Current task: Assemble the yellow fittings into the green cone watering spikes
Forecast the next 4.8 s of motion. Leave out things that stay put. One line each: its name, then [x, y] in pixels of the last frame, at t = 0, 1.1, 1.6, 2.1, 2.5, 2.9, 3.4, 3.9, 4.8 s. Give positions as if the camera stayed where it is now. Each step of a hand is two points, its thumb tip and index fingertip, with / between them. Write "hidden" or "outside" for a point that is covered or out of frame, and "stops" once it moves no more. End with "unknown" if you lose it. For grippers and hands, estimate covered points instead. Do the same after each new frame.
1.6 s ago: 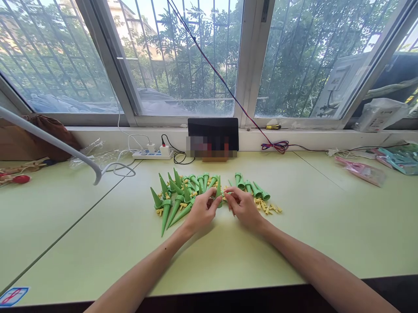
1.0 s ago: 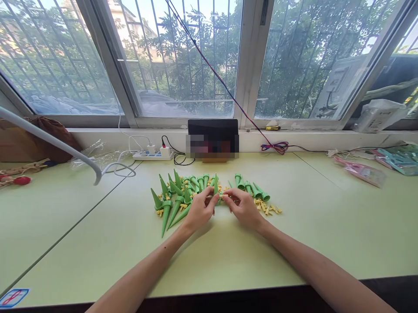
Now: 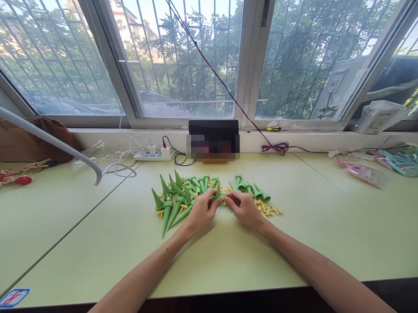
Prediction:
left hand: [222, 198]/[217, 202] [226, 207]/[222, 205] [223, 205]/[222, 204] stops
right hand: [224, 198]/[226, 204] [226, 198]/[228, 205] [227, 197]/[226, 197] [226, 201]/[224, 194] [226, 202]/[225, 198] [226, 202]/[226, 206] [226, 204]/[231, 210] stops

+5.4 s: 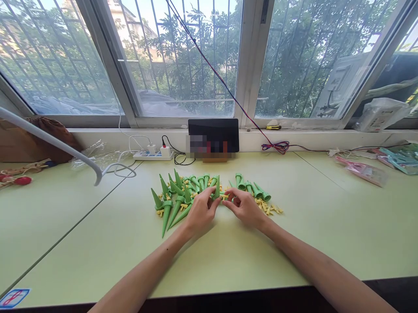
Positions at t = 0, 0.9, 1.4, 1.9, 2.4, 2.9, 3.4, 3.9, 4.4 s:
right hand: [223, 202]/[224, 197] [226, 198]/[236, 209] [227, 196]/[232, 206] [225, 199]/[224, 193] [226, 201]/[224, 197] [226, 200]/[224, 200] [226, 202]/[224, 201] [227, 199]/[225, 202] [227, 197]/[231, 209]

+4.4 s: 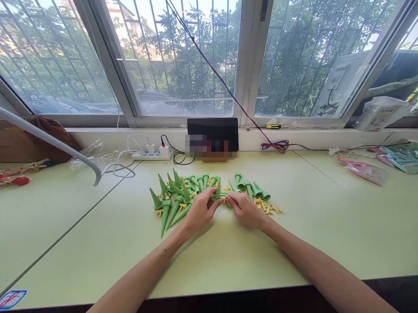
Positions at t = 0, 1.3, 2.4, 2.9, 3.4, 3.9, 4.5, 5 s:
left hand: [222, 198]/[219, 197] [223, 195]/[218, 200] [225, 199]/[221, 201] [226, 202]/[223, 201] [224, 204]/[224, 198] [224, 203]/[224, 200] [227, 209]/[225, 196] [227, 208]/[224, 200]
right hand: [226, 197]/[231, 208] [224, 199]/[222, 196] [223, 199]/[223, 199] [223, 201]/[225, 207] [227, 197]/[226, 205] [227, 197]/[228, 206] [227, 198]/[227, 205] [225, 199]/[224, 201]

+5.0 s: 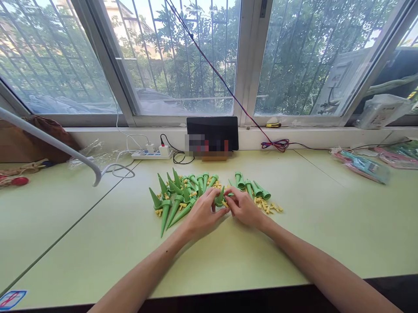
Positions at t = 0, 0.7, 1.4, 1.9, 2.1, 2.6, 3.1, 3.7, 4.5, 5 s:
left hand: [227, 207]/[224, 200] [224, 208]/[219, 205] [225, 209]/[219, 188] [225, 209]/[218, 182] [226, 209]/[219, 182] [227, 209]/[219, 182] [227, 208]/[218, 181] [225, 206]/[220, 182] [225, 204]/[219, 185] [224, 201]/[220, 188]

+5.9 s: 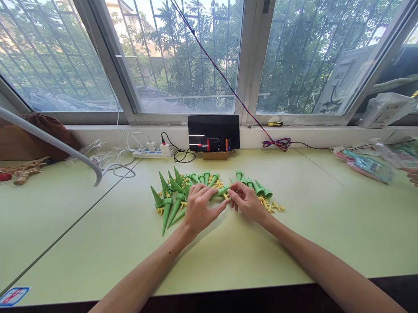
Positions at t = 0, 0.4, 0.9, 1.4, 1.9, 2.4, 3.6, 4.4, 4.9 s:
left hand: [228, 199]/[221, 194] [226, 200]/[219, 198] [226, 204]/[221, 188] [225, 203]/[224, 186] [225, 203]/[224, 191] [225, 204]/[222, 197] [225, 199]/[222, 195] [224, 200]/[219, 199] [224, 199]/[219, 200]
right hand: [229, 191]/[230, 194] [228, 192]/[230, 194] [226, 193]/[228, 196] [226, 194]/[227, 196] [226, 194]/[225, 186] [225, 195]/[223, 186] [225, 192]/[225, 202] [224, 195]/[225, 205] [224, 194]/[223, 202]

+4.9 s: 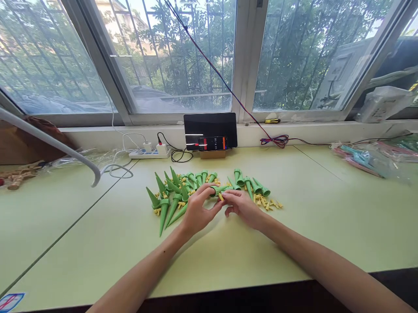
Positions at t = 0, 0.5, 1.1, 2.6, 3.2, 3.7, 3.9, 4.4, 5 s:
green cone watering spike: [217, 190] [220, 189] [219, 189] [227, 182] [216, 189] [217, 192] stops
small yellow fitting: [221, 197] [222, 198] [221, 196] [228, 189] [224, 195] stops
left hand: [223, 199]/[217, 200] [222, 200]/[216, 201] [222, 199]/[217, 200] [221, 195]/[220, 192] [222, 198]/[222, 197] [226, 201]/[225, 199] [227, 201]/[225, 199] [228, 201]/[225, 199] [225, 198]/[221, 200]
right hand: [222, 193]/[221, 201] [223, 194]/[219, 201] [221, 197]/[219, 205] [227, 188]/[229, 194] [225, 198]/[230, 204] [225, 202]/[234, 209] [225, 202]/[234, 209] [225, 201]/[234, 209] [225, 198]/[231, 206]

